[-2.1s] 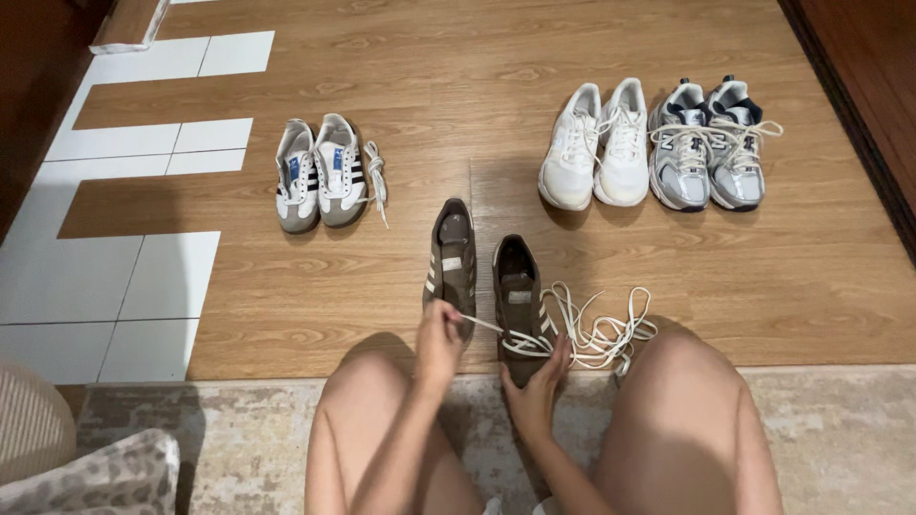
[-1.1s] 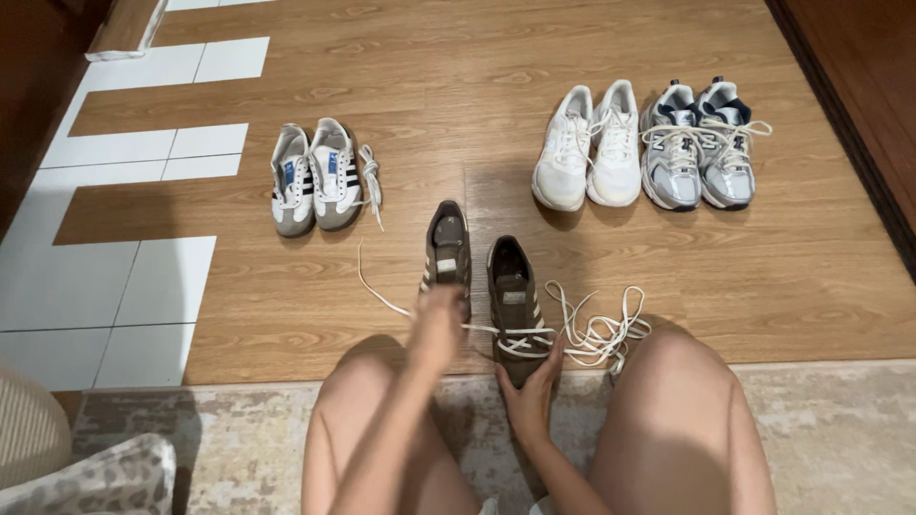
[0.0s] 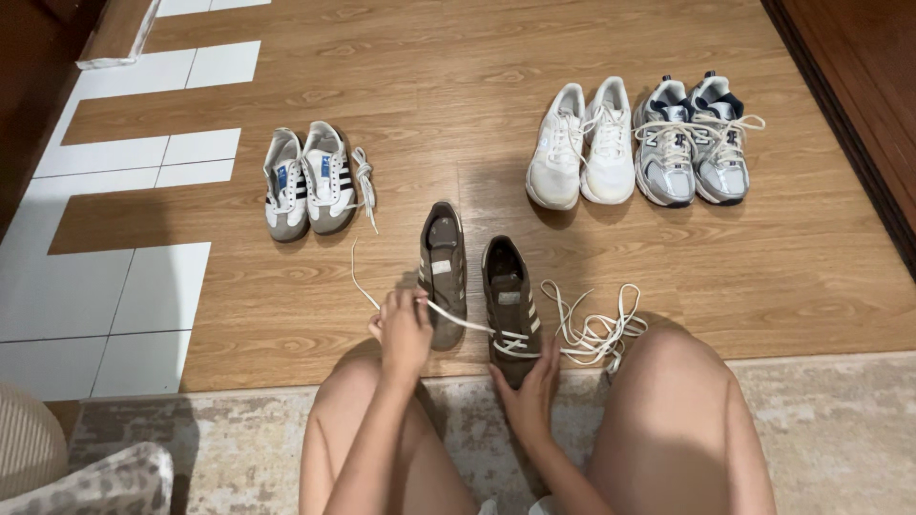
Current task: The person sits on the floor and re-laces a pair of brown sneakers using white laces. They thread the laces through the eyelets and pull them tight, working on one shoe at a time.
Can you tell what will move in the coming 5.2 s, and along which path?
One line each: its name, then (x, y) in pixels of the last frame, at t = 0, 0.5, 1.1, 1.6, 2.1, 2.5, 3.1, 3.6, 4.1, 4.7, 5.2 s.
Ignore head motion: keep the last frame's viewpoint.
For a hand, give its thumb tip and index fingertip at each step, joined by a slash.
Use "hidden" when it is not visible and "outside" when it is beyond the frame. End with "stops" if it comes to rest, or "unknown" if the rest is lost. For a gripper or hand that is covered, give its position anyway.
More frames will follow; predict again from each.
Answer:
white shoelace: (507, 339) (510, 340) (497, 326) (462, 343) (513, 339) (516, 338) (518, 340) (520, 339) (519, 339) (517, 337) (528, 333)
left hand: (423, 303)/(424, 296) (503, 321)/(502, 309) (418, 305)/(418, 312) (521, 324)/(523, 305) (508, 335)/(502, 330) (510, 336)/(508, 331) (509, 329)/(511, 326) (514, 330)/(512, 327) (518, 329)/(508, 303) (527, 366)/(462, 336) (533, 362)/(464, 333)
right hand: (494, 365)/(540, 335) (526, 346)/(531, 351) (596, 300)/(587, 312) (534, 331)/(532, 324) (543, 341)/(539, 334) (538, 321)/(537, 312) (532, 322)/(532, 313) (529, 322)/(527, 313) (531, 330)/(527, 329) (596, 299)/(595, 297) (854, 165)/(846, 164)

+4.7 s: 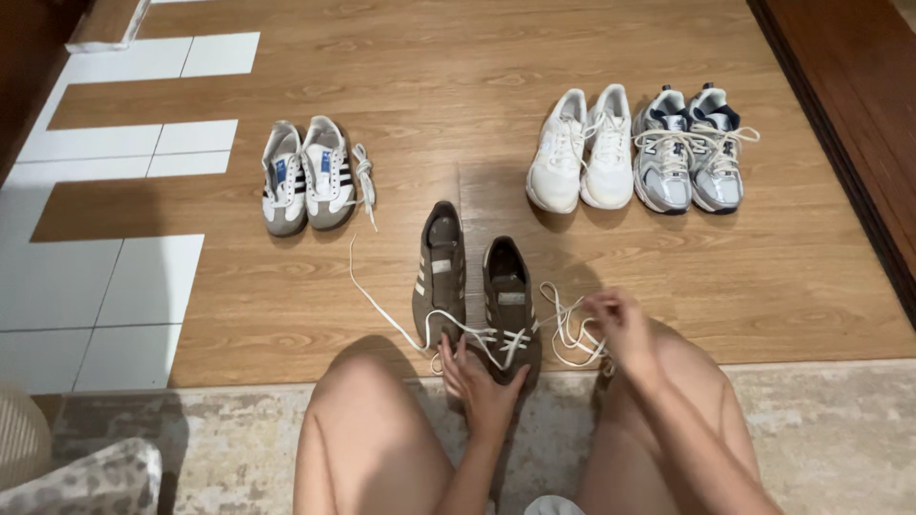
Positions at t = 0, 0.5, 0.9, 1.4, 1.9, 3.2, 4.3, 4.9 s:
left hand: (525, 368)/(462, 335) (531, 364)/(464, 332) (532, 367)/(471, 331) (530, 367)/(474, 334) (517, 343)/(507, 324) (485, 322)/(482, 319) (503, 333)/(500, 318) (514, 330)/(508, 326)
right hand: (595, 304)/(593, 301) (852, 180)/(844, 180) (650, 277)/(649, 266) (562, 312)/(559, 316) (573, 306)/(568, 315) (581, 308)/(574, 315) (522, 320)/(540, 314) (536, 324)/(536, 336)

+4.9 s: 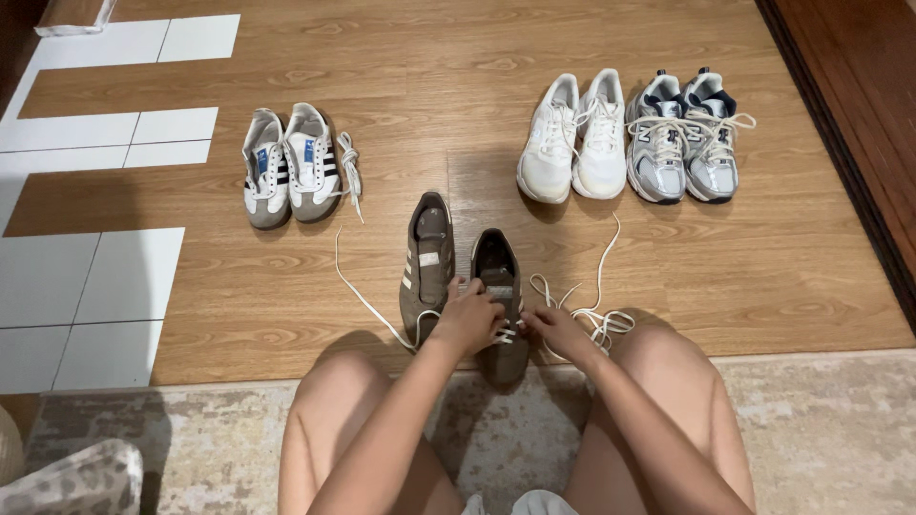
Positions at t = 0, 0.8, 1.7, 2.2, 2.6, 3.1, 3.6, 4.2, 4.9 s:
white shoelace: (505, 332) (497, 332) (500, 329) (492, 344) (478, 348) (497, 329) (493, 330) (495, 332) (500, 332)
left hand: (501, 321)/(495, 317) (474, 277)/(475, 274) (500, 282)/(501, 288) (697, 316)/(696, 313) (680, 401)/(703, 387) (486, 306)/(469, 307) (475, 306)/(468, 303) (470, 306)/(475, 309) (476, 313)/(474, 316)
right hand: (525, 314)/(525, 326) (533, 313)/(530, 322) (546, 271)/(537, 278) (550, 189)/(530, 162) outside (499, 310)/(497, 301) (485, 310)/(490, 291) (486, 311)/(487, 287) (485, 314)/(483, 285)

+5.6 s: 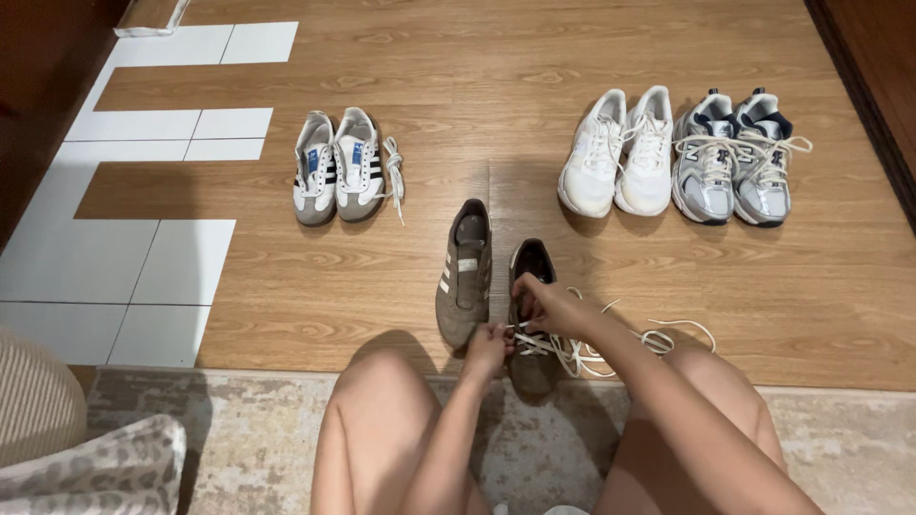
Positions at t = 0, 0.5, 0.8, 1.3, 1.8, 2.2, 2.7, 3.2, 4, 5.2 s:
left hand: (501, 322)/(506, 327) (418, 305)/(416, 306) (303, 286)/(308, 284) (188, 243)/(190, 248) (428, 297)/(440, 292) (504, 324)/(504, 317) (485, 316)/(486, 312) (501, 324)/(504, 317) (500, 324)/(496, 331) (514, 307)/(524, 292)
right hand: (529, 328)/(519, 295) (562, 328)/(537, 304) (562, 327)/(540, 307) (540, 344)/(536, 311) (539, 333)/(544, 326) (551, 335)/(549, 330) (545, 345)/(550, 333) (529, 336)/(529, 327) (539, 328)/(540, 322) (574, 306)/(568, 319)

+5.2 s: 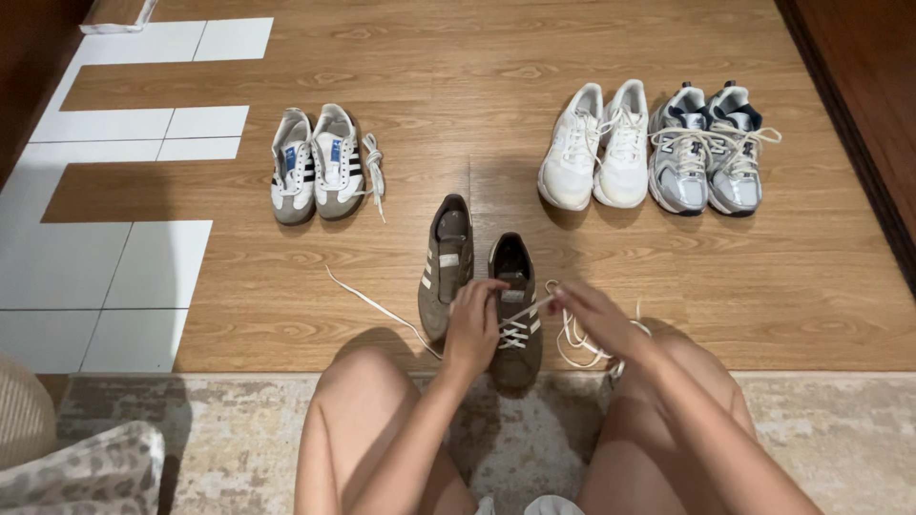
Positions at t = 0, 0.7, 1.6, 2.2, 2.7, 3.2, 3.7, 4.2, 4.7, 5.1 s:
left hand: (497, 296)/(507, 282) (426, 267)/(425, 278) (509, 306)/(510, 305) (518, 315)/(519, 315) (527, 318)/(526, 304) (501, 300)/(498, 276) (493, 298)/(492, 274) (493, 299)/(491, 275) (494, 308)/(499, 289) (518, 322)/(517, 318)
right hand: (557, 295)/(552, 309) (604, 284)/(592, 286) (529, 300)/(546, 289) (545, 305)/(545, 296) (543, 321)/(539, 319) (582, 311)/(582, 309) (769, 275)/(764, 273) (904, 240)/(896, 240) (865, 249)/(871, 233) (551, 299)/(560, 290)

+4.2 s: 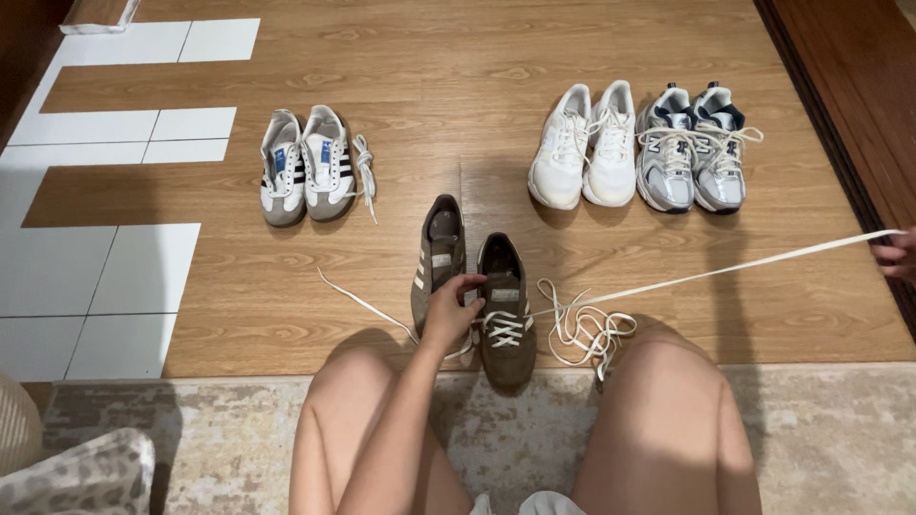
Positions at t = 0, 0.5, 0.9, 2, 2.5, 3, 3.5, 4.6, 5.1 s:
left hand: (482, 301)/(481, 278) (484, 310)/(489, 291) (508, 324)/(507, 319) (510, 320)/(508, 314) (481, 298)/(474, 295) (486, 298)/(483, 305) (516, 263)/(509, 280) (496, 304)/(480, 306) (482, 302)/(476, 302)
right hand: (873, 237)/(866, 237) (837, 246)/(843, 230) (540, 300)/(549, 290) (541, 314)/(536, 323) (531, 312)/(529, 334) (540, 303)/(538, 313) (564, 272)/(544, 271) (532, 277)/(528, 270) (501, 308)/(502, 303)

